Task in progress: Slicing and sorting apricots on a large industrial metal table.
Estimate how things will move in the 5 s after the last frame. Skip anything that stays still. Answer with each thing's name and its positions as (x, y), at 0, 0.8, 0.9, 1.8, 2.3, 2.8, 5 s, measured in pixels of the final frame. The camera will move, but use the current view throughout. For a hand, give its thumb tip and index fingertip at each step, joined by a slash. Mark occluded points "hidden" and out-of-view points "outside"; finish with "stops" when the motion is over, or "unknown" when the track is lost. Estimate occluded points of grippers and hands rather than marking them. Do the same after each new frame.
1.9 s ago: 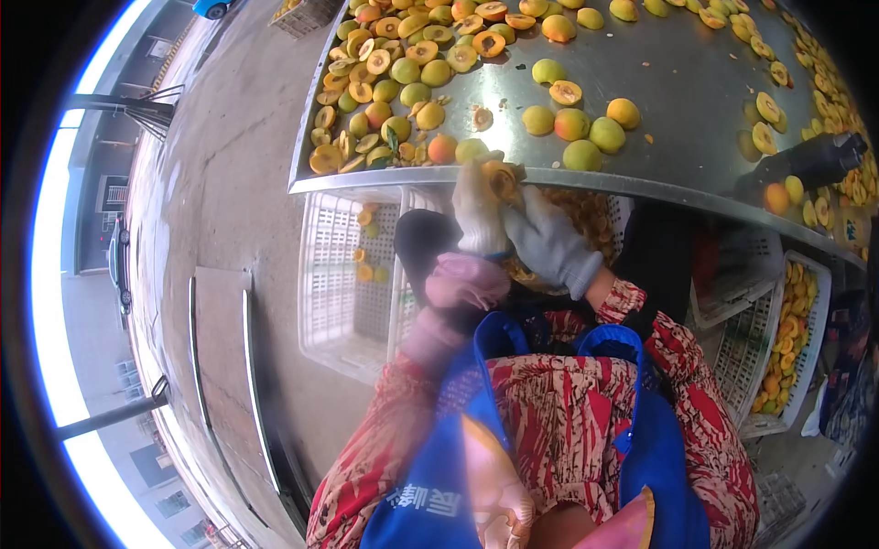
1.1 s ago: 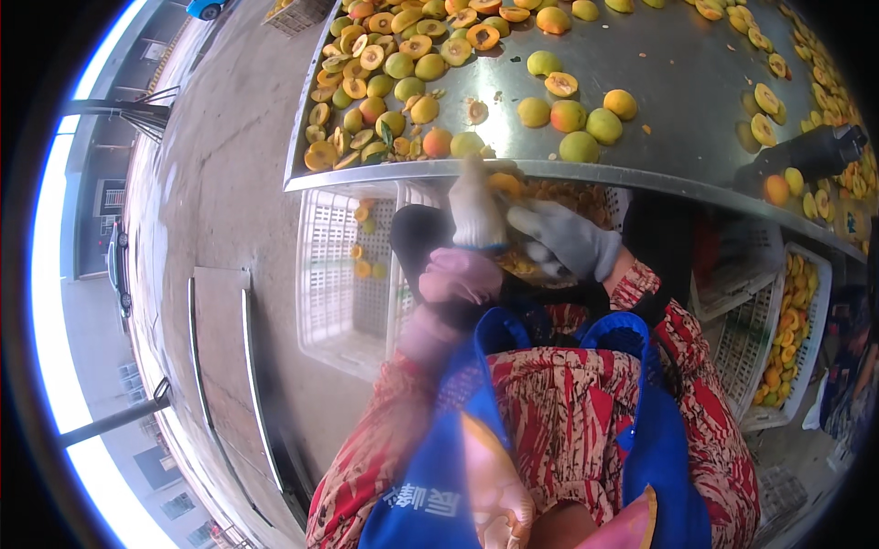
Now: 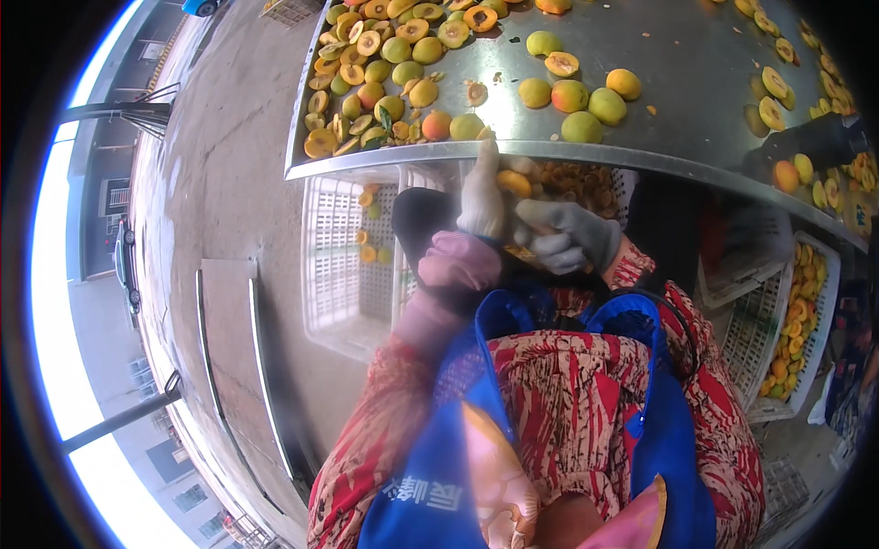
red-blushed apricot half: (437, 125) hidden hidden (492, 162) (488, 171) (496, 180) hidden
yellow-green apricot half: (534, 92) (534, 92) (534, 92) (534, 92) (534, 92) (534, 92) (502, 161)
left hand: (481, 143)/(522, 168) (446, 126)/(447, 116) (452, 126)/(455, 118) (463, 143)/(480, 132) (443, 138)/(483, 136) (456, 145)/(499, 158) (440, 128)/(501, 130)
right hand: (526, 208)/(525, 241) (553, 205)/(546, 215) (556, 202)/(548, 213) (509, 199)/(511, 183) (506, 197)/(504, 198) (507, 224)/(514, 235) (516, 196)/(512, 197)

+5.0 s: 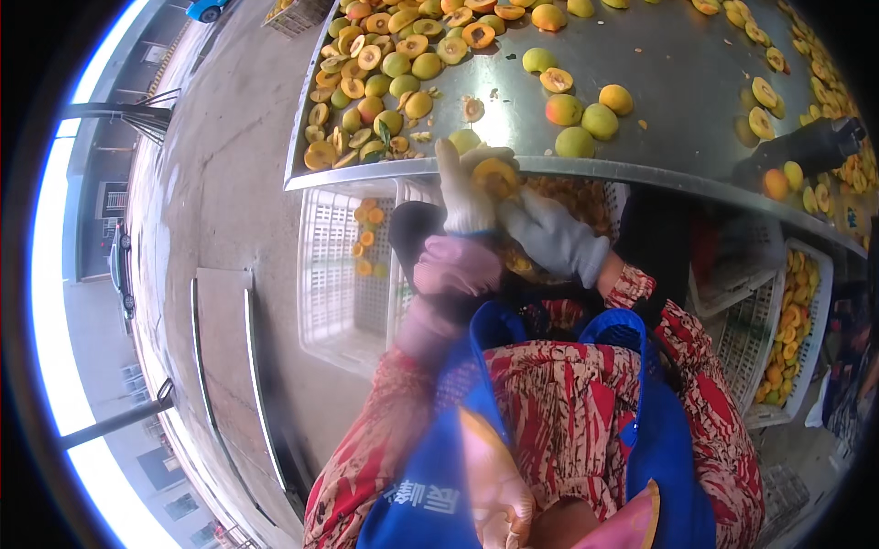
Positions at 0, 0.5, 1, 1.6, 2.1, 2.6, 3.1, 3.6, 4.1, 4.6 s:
small metal pitting knife: hidden hidden hidden (506, 227) (532, 232) (529, 171) (528, 176) (528, 178) hidden hidden
yellow-green apricot half: (494, 177) (485, 191) (504, 198) (481, 183) hidden hidden hidden hidden hidden hidden
red and yellow apricot: (563, 110) (563, 110) (563, 110) (563, 110) (569, 104) (508, 140) (499, 172) stops
left hand: (435, 145)/(493, 147) (440, 151)/(491, 164) (487, 152)/(510, 176) (434, 152)/(463, 159) (565, 119)/(567, 99) (470, 121)/(512, 126) (496, 163)/(501, 149) (473, 155)/(494, 145) (486, 157)/(503, 151) (464, 152)/(492, 152)
right hand: (508, 212)/(505, 212) (502, 225)/(497, 238) (525, 216)/(516, 256) (526, 231)/(518, 262) (530, 254)/(528, 254) (537, 200)/(523, 203) (528, 201)/(529, 198) (513, 208)/(518, 204) (510, 210)/(509, 210) (502, 213)/(507, 212)

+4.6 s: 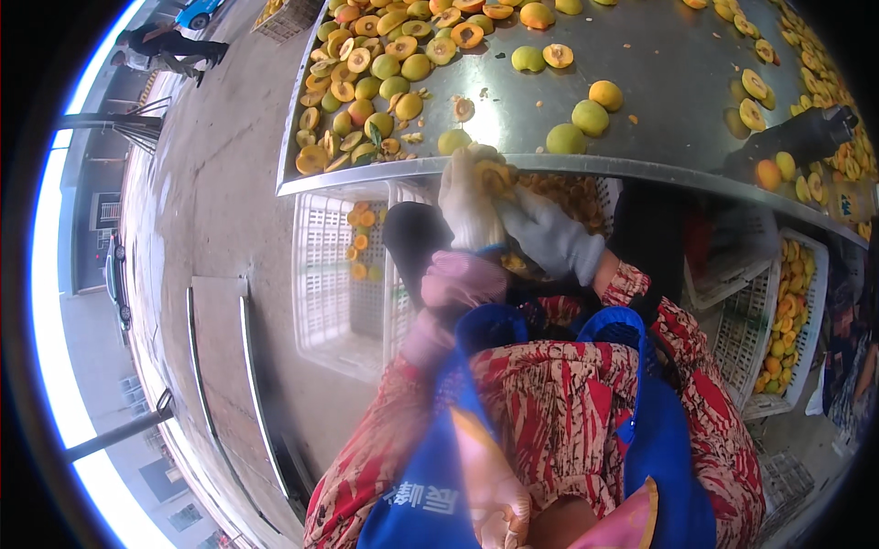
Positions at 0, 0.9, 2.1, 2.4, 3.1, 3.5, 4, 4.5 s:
red and yellow apricot: (494, 176) (496, 179) (521, 187) hidden hidden hidden hidden hidden
left hand: (457, 151)/(485, 151) (468, 146)/(494, 156) (492, 151)/(515, 162) (399, 158)/(380, 147) (573, 140)/(561, 107) (585, 144)/(574, 114) (589, 124)/(581, 113) (593, 127)/(576, 101)
right hand: (497, 212)/(502, 211) (501, 220)/(490, 216) (534, 217)/(539, 256) (526, 251)/(522, 248) (540, 238)/(534, 233) (687, 206)/(666, 200) (725, 225)/(706, 205) (627, 231)/(620, 209)

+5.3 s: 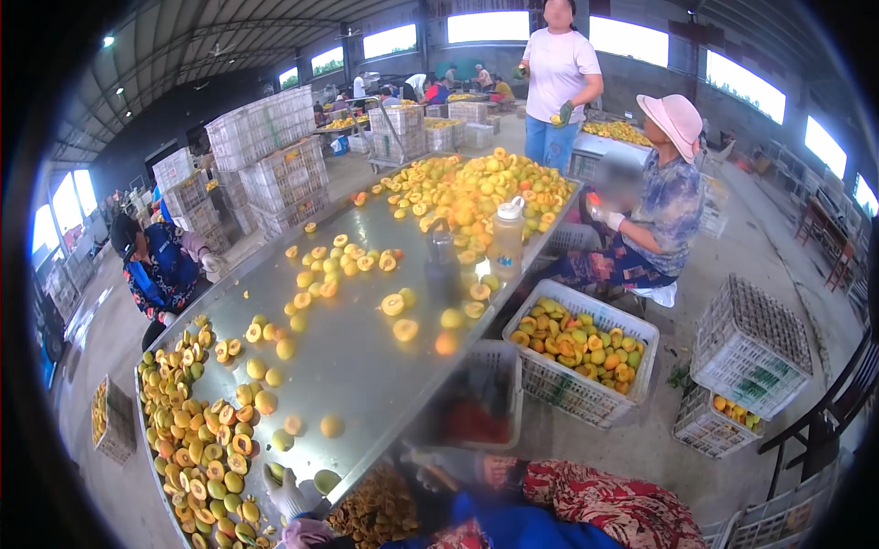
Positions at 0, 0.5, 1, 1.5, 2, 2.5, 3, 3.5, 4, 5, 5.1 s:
small metal pitting knife: (433, 471) (433, 473) (389, 488) (340, 501) (335, 502) hidden hidden hidden hidden hidden hidden
yellow-green apricot: hidden hidden (294, 489) (332, 500) (330, 505) (329, 513) (327, 510) (326, 513) (333, 511) (326, 513) (323, 513)
left hand: (285, 470)/(265, 462) (297, 481)/(271, 469) (271, 490)/(280, 485) (307, 506)/(308, 493) (296, 508)/(306, 496) (293, 518)/(306, 501) (291, 512)/(304, 499) (292, 514)/(302, 503) (306, 506)/(307, 502) (293, 514)/(302, 504) (292, 513)/(302, 504)
right hand: (416, 456)/(405, 458) (408, 463)/(408, 469) (394, 477)/(389, 480) (349, 514)/(340, 499) (345, 520)/(335, 503) (347, 525)/(350, 516) (346, 526)/(343, 517) (341, 528)/(336, 518) stops

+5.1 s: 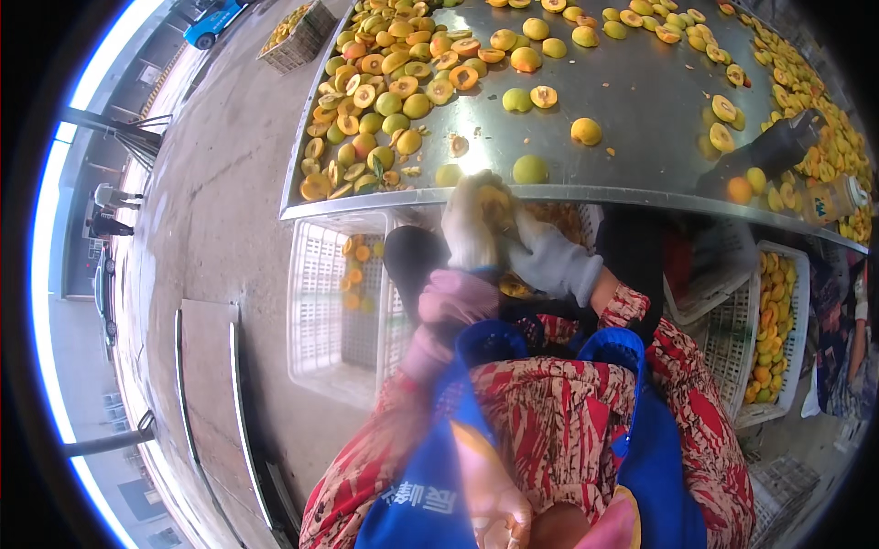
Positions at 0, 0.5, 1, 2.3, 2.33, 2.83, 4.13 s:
yellow-green apricot: (494, 206) (497, 214) (499, 223) hidden hidden hidden (399, 228)
left hand: (467, 182)/(485, 181) (464, 199)/(485, 200) (489, 183)/(501, 191) (507, 234)/(509, 233) (507, 235)/(508, 235) (471, 206)/(482, 208) (378, 209)/(390, 200)
right hand: (501, 244)/(501, 220) (503, 257)/(498, 240) (501, 247)/(492, 230) (508, 286)/(497, 281) (506, 287)/(494, 276) (474, 272)/(478, 273) (504, 279)/(492, 285)

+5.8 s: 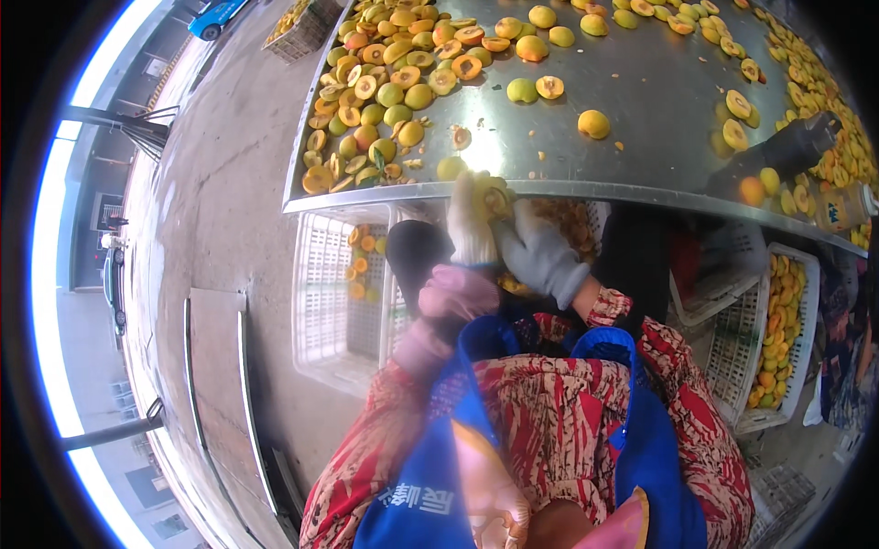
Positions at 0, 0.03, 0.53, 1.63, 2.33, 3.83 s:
green apricot half: (493, 198) (493, 198) (488, 202) (487, 207) (484, 198) (498, 225)
left hand: (461, 175)/(484, 172) (461, 175)/(485, 172) (454, 183)/(475, 174) (465, 179)/(483, 184) (460, 167)/(478, 174) (492, 186)/(501, 195)
right hand: (499, 223)/(507, 214) (498, 223)/(507, 213) (494, 227)/(500, 203) (482, 254)/(476, 221) (473, 245)/(469, 221) (496, 260)/(484, 254)

